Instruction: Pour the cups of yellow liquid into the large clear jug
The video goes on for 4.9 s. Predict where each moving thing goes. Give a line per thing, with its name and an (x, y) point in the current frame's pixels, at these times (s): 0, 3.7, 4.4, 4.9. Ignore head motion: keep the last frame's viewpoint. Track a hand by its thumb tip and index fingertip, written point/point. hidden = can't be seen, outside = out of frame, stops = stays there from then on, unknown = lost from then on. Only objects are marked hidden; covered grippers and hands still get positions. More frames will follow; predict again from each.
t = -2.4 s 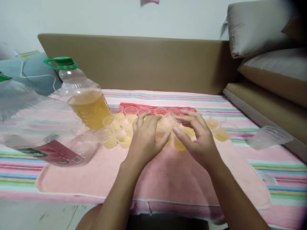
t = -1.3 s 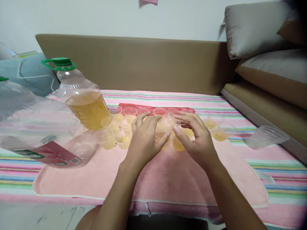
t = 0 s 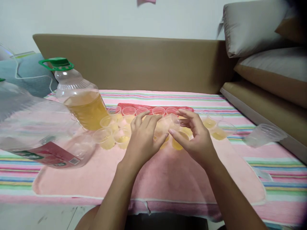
clear plastic cup: (168, 124) (267, 132) (276, 133) hidden
right hand: (170, 130)/(177, 111) (259, 131)/(298, 128) outside (139, 149)/(145, 137)

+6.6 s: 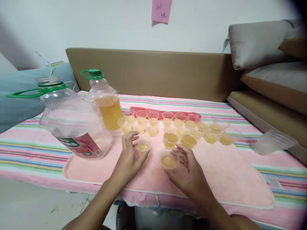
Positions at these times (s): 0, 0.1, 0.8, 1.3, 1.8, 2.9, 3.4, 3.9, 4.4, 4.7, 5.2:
clear plastic cup of yellow liquid: (143, 149) (144, 150) (148, 152) (154, 151) (154, 152) (155, 154) (155, 154) (153, 152) (150, 146) stops
clear plastic cup: (169, 162) (171, 162) (175, 157) (180, 132) (172, 136) (168, 145) (168, 148) (163, 148) (157, 142) (156, 141) (155, 140)
left hand: (147, 149)/(138, 134) (149, 150)/(141, 134) (155, 155)/(144, 135) (160, 157)/(147, 135) (161, 157)/(147, 135) (162, 159)/(149, 136) (162, 161)/(150, 138) (158, 159)/(148, 136) (156, 150)/(145, 134) (155, 150)/(144, 134) (154, 150)/(143, 132)
right hand: (165, 167)/(174, 146) (167, 167)/(176, 145) (170, 165)/(177, 144) (171, 138)/(181, 118) (164, 146)/(168, 126) (169, 152)/(159, 135) (169, 153)/(156, 143) (166, 152)/(149, 140) (158, 145)/(146, 132) stops

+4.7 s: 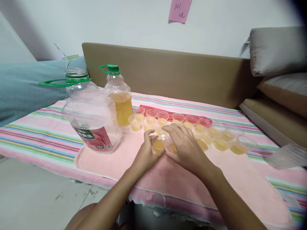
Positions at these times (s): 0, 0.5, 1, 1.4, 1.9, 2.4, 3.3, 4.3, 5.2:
clear plastic cup: (167, 141) (165, 140) (163, 136) (160, 135) (165, 131) stops
left hand: (166, 150)/(155, 132) (165, 150)/(153, 131) (162, 144)/(153, 119) (163, 141)/(154, 119) (163, 141)/(155, 118) (165, 139)/(158, 118) stops
right hand: (170, 143)/(161, 131) (168, 144)/(159, 133) (167, 140)/(158, 131) (167, 141)/(158, 126) (170, 129)/(175, 123) (167, 133)/(180, 116) (167, 135)/(172, 121) (166, 134)/(170, 122) (166, 135)/(169, 125)

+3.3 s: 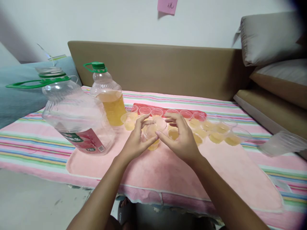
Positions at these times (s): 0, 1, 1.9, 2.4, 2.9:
clear plastic cup: (155, 128) (155, 128) (155, 128) (158, 127) (163, 117)
left hand: (159, 137)/(150, 116) (158, 136)/(149, 115) (158, 137)/(149, 116) (159, 138)/(146, 113) (170, 139)/(170, 143)
right hand: (159, 132)/(163, 118) (157, 132)/(161, 119) (157, 133)/(159, 122) (162, 130)/(167, 111) (170, 122)/(177, 118)

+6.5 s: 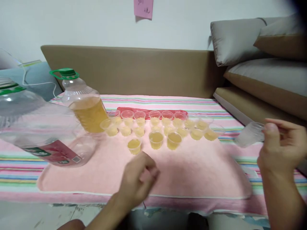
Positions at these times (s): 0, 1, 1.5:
left hand: (156, 169)/(154, 174) (139, 147)/(126, 132) (131, 144)/(123, 132)
right hand: (256, 127)/(257, 123) (173, 146)/(181, 134) (205, 132)/(211, 127)

